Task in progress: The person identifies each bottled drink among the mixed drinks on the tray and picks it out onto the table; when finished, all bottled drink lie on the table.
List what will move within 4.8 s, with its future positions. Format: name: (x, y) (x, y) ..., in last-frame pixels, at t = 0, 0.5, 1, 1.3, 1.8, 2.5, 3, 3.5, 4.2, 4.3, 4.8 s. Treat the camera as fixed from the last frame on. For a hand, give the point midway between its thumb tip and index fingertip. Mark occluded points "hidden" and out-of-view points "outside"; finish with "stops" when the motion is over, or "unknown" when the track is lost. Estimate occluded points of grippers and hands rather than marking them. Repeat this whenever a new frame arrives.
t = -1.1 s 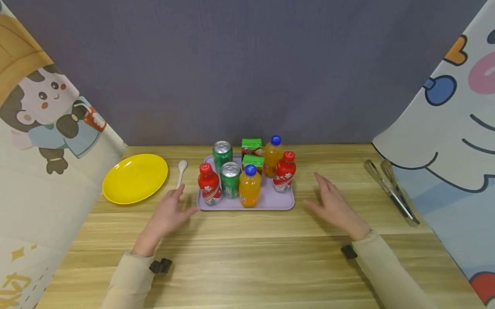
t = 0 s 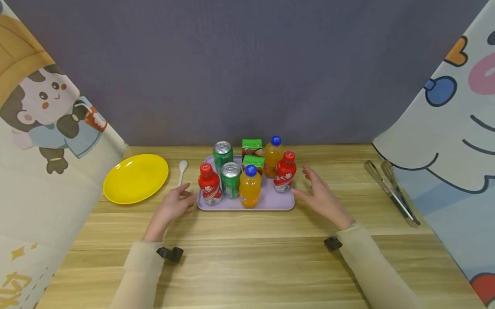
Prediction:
red drink bottle: (285, 173) (285, 173) (285, 173) (285, 173) (285, 173) (286, 172) (286, 172) (285, 172) (288, 169) (289, 168) (297, 164)
right hand: (301, 178) (296, 172) (297, 169) (293, 168) (291, 167) (289, 169) (289, 169) (288, 169) (290, 166) (292, 165) (301, 160)

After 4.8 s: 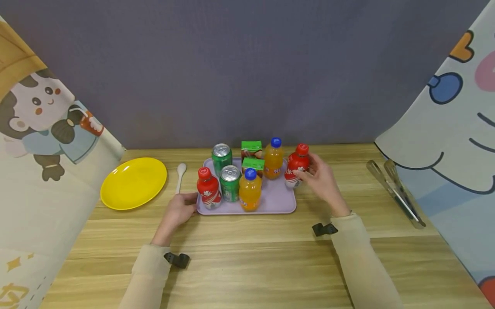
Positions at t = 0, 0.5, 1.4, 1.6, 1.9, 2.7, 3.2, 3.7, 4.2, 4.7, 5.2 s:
red drink bottle: (298, 166) (302, 161) (306, 153) stops
right hand: (302, 162) (306, 158) (312, 148) (311, 148) (311, 148) (312, 151) (316, 154) (305, 157) (289, 154) (281, 152) (279, 151)

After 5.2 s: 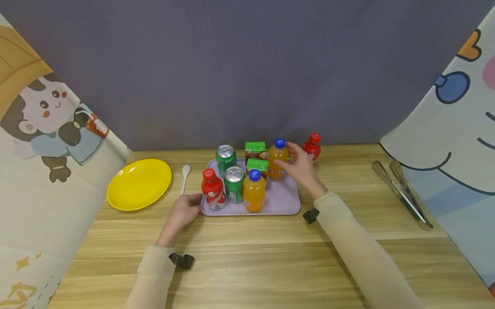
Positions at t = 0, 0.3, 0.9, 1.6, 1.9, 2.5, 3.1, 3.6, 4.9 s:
orange soda bottle with blue cap: (278, 160) (278, 160) (278, 160) (278, 160) (280, 160) (282, 161) (289, 161) (298, 165) (325, 166)
right hand: (283, 152) (281, 153) (280, 152) (281, 153) (282, 153) (285, 153) (292, 154) (302, 158) (330, 159)

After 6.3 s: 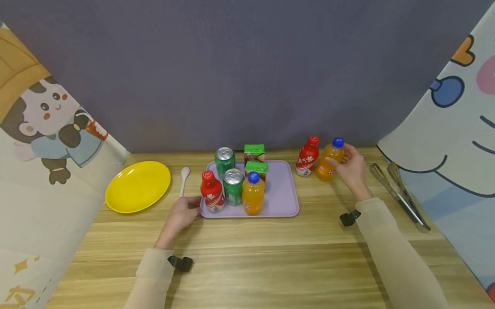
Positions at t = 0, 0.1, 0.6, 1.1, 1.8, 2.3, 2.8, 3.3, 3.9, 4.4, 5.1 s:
right hand: (338, 150) (338, 150) (338, 151) (339, 151) (337, 165) (311, 177) (288, 183) (270, 186) (260, 189) (256, 189) (253, 191)

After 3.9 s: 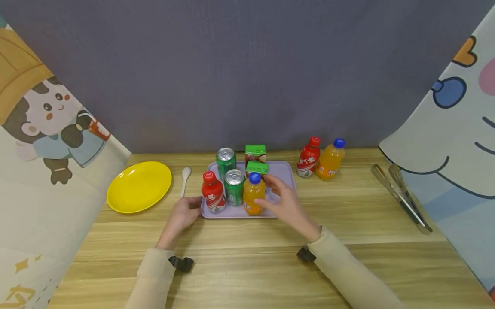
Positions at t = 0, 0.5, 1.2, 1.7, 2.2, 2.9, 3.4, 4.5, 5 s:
orange soda bottle with blue cap: (254, 194) (254, 194) (255, 194) (255, 194) (258, 194) (269, 189) (287, 179) (311, 173) (312, 176)
right hand: (261, 189) (257, 190) (254, 191) (254, 190) (258, 191) (270, 185) (289, 176) (314, 168) (316, 170)

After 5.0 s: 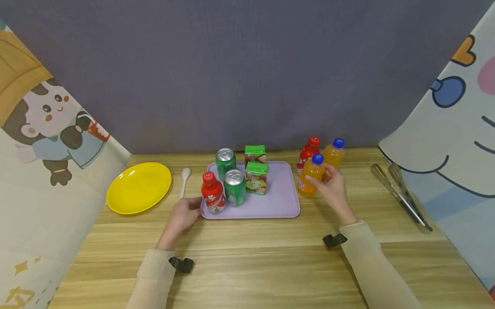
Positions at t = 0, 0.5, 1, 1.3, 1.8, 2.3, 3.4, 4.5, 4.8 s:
right hand: (316, 170) (317, 172) (321, 172) (324, 173) (323, 175) (287, 179) (255, 188) (227, 193) (219, 195)

